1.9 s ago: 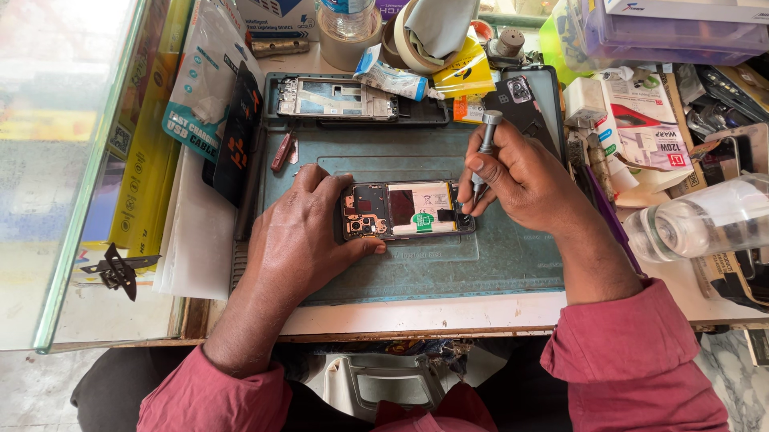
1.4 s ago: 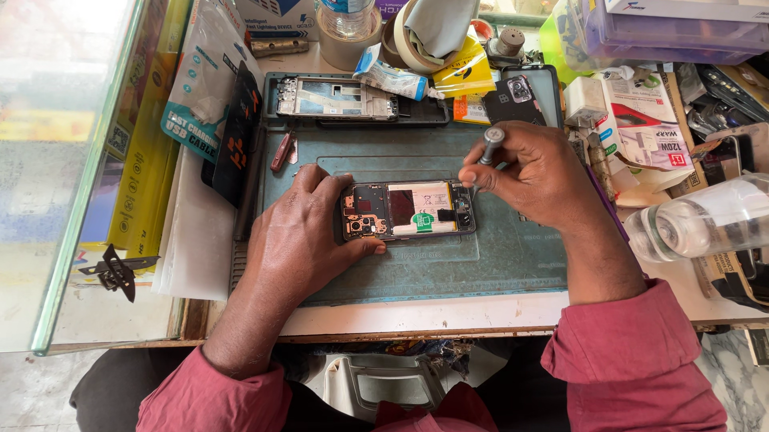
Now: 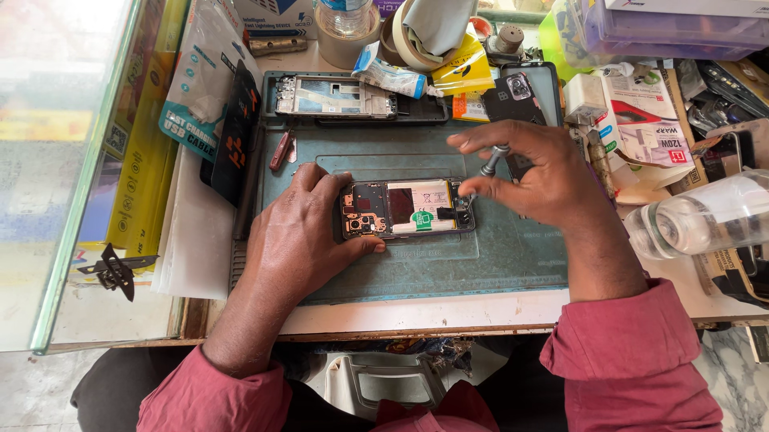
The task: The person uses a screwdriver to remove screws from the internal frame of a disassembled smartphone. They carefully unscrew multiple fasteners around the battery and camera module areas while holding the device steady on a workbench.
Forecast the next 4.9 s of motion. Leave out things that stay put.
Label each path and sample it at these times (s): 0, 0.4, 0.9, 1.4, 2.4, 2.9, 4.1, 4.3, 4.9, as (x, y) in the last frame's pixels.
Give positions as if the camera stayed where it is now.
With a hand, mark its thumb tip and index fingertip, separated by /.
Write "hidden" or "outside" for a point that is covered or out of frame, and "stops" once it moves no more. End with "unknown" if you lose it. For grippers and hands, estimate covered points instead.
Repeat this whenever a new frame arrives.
right hand: (466, 191)/(463, 142) (480, 190)/(455, 124) (478, 191)/(455, 125) (485, 195)/(454, 144) (503, 174)/(454, 139) (509, 176)/(456, 143) (478, 180)/(459, 127) (494, 178)/(458, 133) (485, 174)/(476, 95)

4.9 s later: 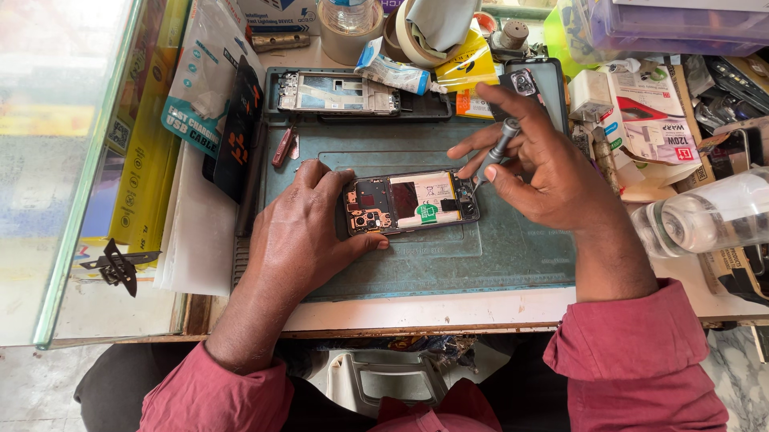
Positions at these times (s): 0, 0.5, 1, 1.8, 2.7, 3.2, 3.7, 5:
silver precision screwdriver: (495, 155) (499, 147) (497, 143) (491, 149) (485, 154) (485, 173) (477, 183) (481, 175)
right hand: (489, 172)/(481, 91) (489, 148)/(492, 134) (485, 143)/(487, 139) (478, 149)/(481, 147) (473, 156)/(474, 153) (473, 190)/(469, 173) (462, 208)/(460, 191) (466, 194)/(454, 149)

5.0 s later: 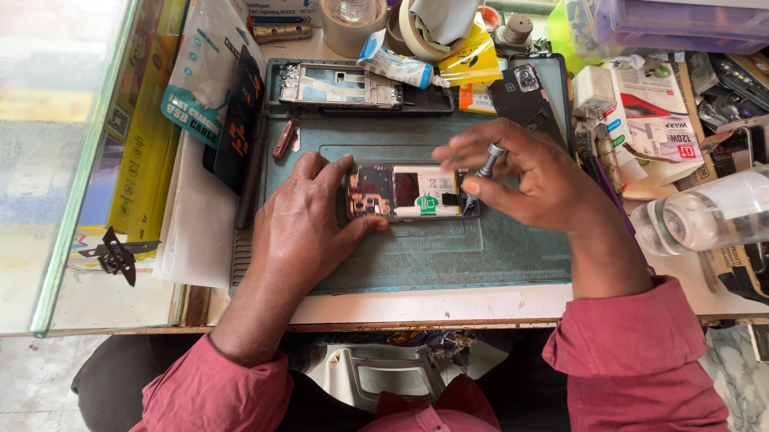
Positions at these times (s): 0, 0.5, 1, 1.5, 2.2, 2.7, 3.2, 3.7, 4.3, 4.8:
right hand: (469, 188)/(459, 143) (468, 195)/(449, 143) (469, 193)/(446, 144) (465, 194)/(448, 132) (463, 190)/(441, 142) (465, 198)/(443, 147) (481, 201)/(463, 146) (479, 192)/(453, 140) (477, 185)/(452, 120) (481, 181)/(451, 126)

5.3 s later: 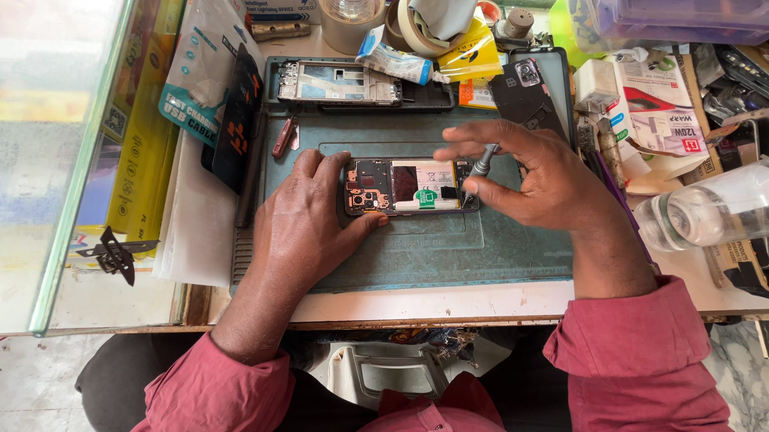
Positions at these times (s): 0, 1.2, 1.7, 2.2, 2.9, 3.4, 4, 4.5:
silver precision screwdriver: (481, 169) (503, 135) (493, 136) (512, 122) (519, 113) (454, 79) (428, 135) (424, 140)
opened smartphone with exposed battery: (411, 186) (412, 185) (412, 186) (412, 186) (432, 201) stops
left hand: (381, 221)/(343, 155) (382, 220)/(344, 154) (380, 220)/(343, 155) (378, 219)/(342, 153) (382, 241)/(363, 169) (385, 246)/(369, 170) (383, 254)/(371, 170) (384, 253)/(369, 171)
right hand: (468, 189)/(448, 132) (492, 143)/(494, 132) (480, 140)/(480, 140) (493, 126)/(495, 114) (488, 124)/(503, 109) (440, 108)/(470, 10) (414, 156)/(417, 85) (411, 158)/(414, 103)

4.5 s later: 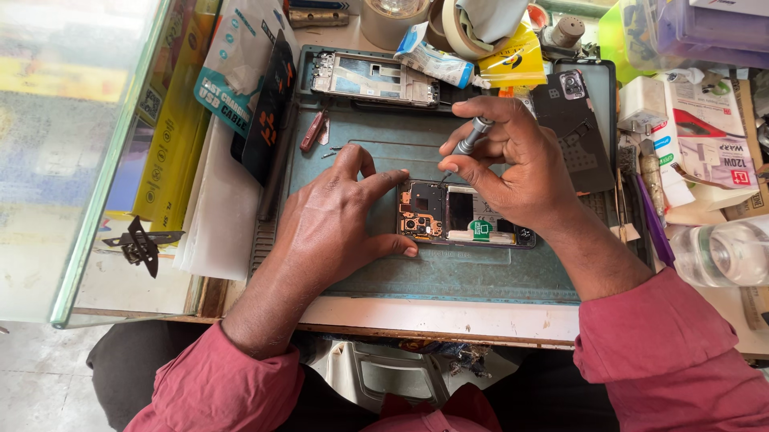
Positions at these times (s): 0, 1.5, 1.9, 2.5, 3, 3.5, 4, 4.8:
silver precision screwdriver: (465, 146) (458, 149) (460, 148) (458, 150) (455, 150) (457, 149) (476, 133) (465, 138)
right hand: (449, 163)/(461, 107) (480, 155)/(441, 104) (464, 165)/(451, 107) (495, 155)/(444, 93) (487, 153)/(440, 101) (444, 169)/(443, 103) (467, 143)/(489, 70) (459, 147)/(465, 77)

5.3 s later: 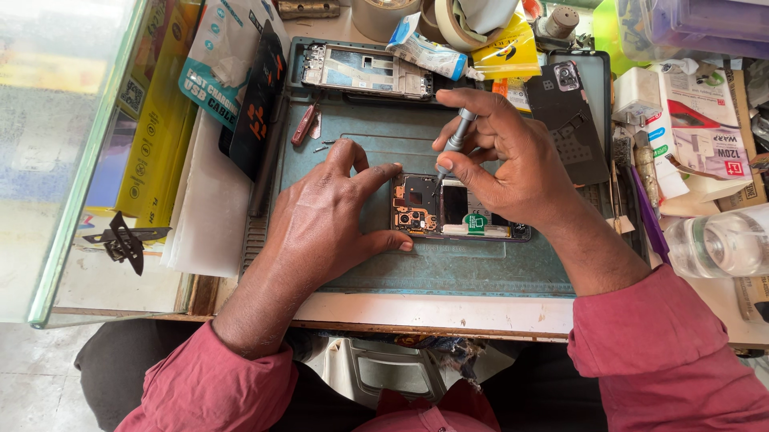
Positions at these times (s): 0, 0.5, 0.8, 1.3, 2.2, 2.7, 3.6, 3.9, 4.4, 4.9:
silver precision screwdriver: (454, 144) (453, 162) (445, 172) (448, 165) (454, 153) (453, 154) (455, 154) (455, 146) (474, 135) (501, 120)
right hand: (443, 163)/(446, 94) (432, 187)/(440, 135) (427, 191)/(419, 146) (464, 173)/(426, 131) (455, 168)/(435, 119) (460, 170)/(436, 120) (469, 159)/(439, 112) (438, 171)/(443, 83) (465, 157)/(473, 65) (505, 113)/(500, 97)

